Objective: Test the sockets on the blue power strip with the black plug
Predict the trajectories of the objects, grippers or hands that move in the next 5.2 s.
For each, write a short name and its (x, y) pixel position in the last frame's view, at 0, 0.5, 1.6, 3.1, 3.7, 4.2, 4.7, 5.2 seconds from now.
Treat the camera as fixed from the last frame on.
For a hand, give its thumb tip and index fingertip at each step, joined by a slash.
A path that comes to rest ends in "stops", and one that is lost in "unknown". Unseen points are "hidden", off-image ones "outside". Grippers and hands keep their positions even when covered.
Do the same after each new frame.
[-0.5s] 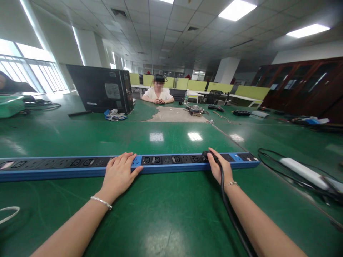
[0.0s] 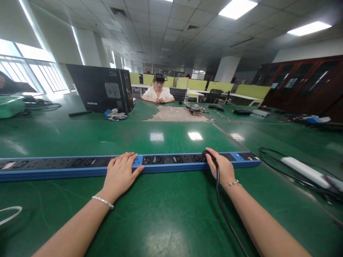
black plug with cord: (207, 154) (207, 156) (172, 155) (169, 159) (169, 157) (169, 156) (169, 155) (142, 146)
left hand: (142, 165)/(137, 155) (142, 166)/(137, 156) (143, 166)/(138, 155) (143, 166)/(137, 155) (171, 160)/(166, 160) (173, 156)/(171, 158) (172, 159)/(169, 155) (146, 143)/(139, 143)
right hand: (207, 156)/(206, 149) (206, 158)/(205, 152) (171, 155)/(171, 149) (166, 160)/(169, 154) (170, 165)/(168, 154) (169, 168)/(169, 153) (170, 167)/(169, 155) (166, 168)/(169, 154)

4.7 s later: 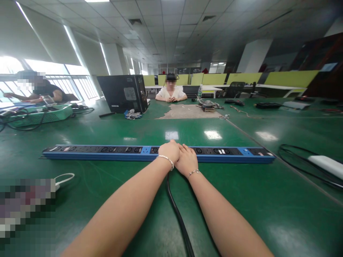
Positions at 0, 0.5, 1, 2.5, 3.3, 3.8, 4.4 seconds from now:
black plug with cord: (173, 147) (149, 138) (143, 147) (113, 146) (118, 148) (119, 148) (117, 138)
left hand: (175, 150)/(173, 148) (152, 136)/(147, 137) (148, 146)/(144, 147) (118, 142)/(113, 143) (122, 147)/(119, 148) (122, 147)/(119, 148) (120, 135)/(116, 137)

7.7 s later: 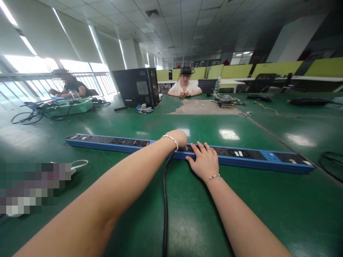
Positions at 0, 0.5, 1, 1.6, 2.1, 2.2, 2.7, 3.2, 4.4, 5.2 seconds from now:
black plug with cord: (182, 141) (182, 141) (182, 145) (180, 147) (180, 147) (180, 147) (181, 147) (182, 143) (226, 150) (259, 146)
left hand: (183, 145)/(182, 148) (184, 144)/(182, 144) (184, 143)/(182, 141) (177, 140)/(174, 143) (170, 145)/(170, 142) stops
right hand: (188, 156)/(192, 144) (188, 156)/(191, 144) (189, 156)/(191, 144) (183, 158)/(183, 142) (177, 148)/(179, 142) (178, 147)/(179, 142) (178, 146)/(181, 141) (178, 142)/(180, 139) (221, 150)/(222, 146) (260, 147)/(258, 144)

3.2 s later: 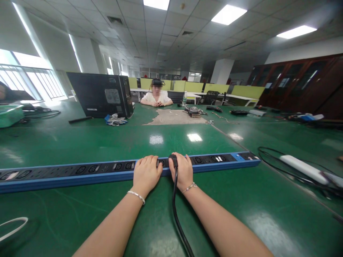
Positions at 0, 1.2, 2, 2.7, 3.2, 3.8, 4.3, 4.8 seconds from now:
black plug with cord: (174, 159) (210, 158) (232, 151) (235, 154) (234, 155) (254, 155) (243, 154) (239, 155)
right hand: (171, 159)/(171, 154) (207, 158)/(205, 154) (234, 153)/(230, 149) (235, 154)/(234, 153) (231, 157)/(231, 154) (258, 155)/(256, 154) (243, 154)/(241, 153) (239, 156)/(239, 153)

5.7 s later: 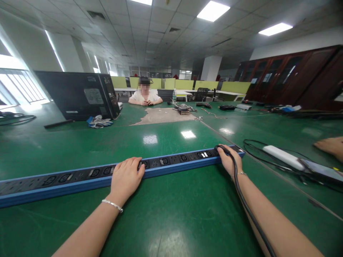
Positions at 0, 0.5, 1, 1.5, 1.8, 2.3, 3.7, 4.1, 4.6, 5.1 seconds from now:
black plug with cord: (220, 148) (218, 150) (218, 151) (200, 151) (195, 152) (194, 155) (155, 160) (156, 161) stops
left hand: (143, 165)/(142, 159) (143, 165)/(143, 159) (143, 165)/(143, 159) (143, 165)/(142, 160) (143, 165)/(142, 159) (143, 165)/(142, 159) (143, 165)/(143, 161) (143, 165)/(143, 161) (143, 165)/(143, 160) (159, 161)/(159, 162)
right hand: (219, 148)/(218, 147) (217, 152)/(217, 149) (217, 151)/(216, 149) (202, 151)/(201, 145) (195, 152)/(194, 148) (192, 156)/(191, 151) (152, 160)/(152, 155) (153, 161)/(155, 155) (154, 163)/(157, 156) (159, 171)/(155, 158)

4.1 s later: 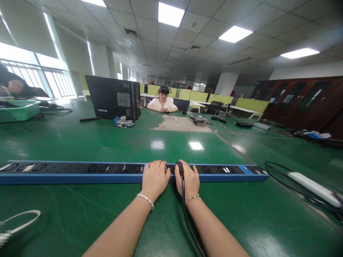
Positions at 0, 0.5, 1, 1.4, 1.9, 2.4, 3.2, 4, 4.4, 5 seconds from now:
black plug with cord: (180, 167) (180, 169) (180, 169) (183, 168) (181, 166) (157, 147) (148, 163) (148, 167) (147, 141) (108, 161)
left hand: (168, 169)/(167, 165) (168, 169)/(167, 164) (184, 168)/(182, 169) (185, 168)/(184, 170) (183, 167)/(181, 167) (160, 146)/(153, 144) (151, 163)/(149, 161) (152, 165)/(148, 163) (147, 138)/(140, 139) (113, 161)/(107, 163)
right hand: (178, 167)/(178, 161) (178, 170)/(180, 162) (182, 178)/(178, 165) (182, 176)/(179, 166) (182, 177)/(180, 165) (178, 178)/(178, 165) stops

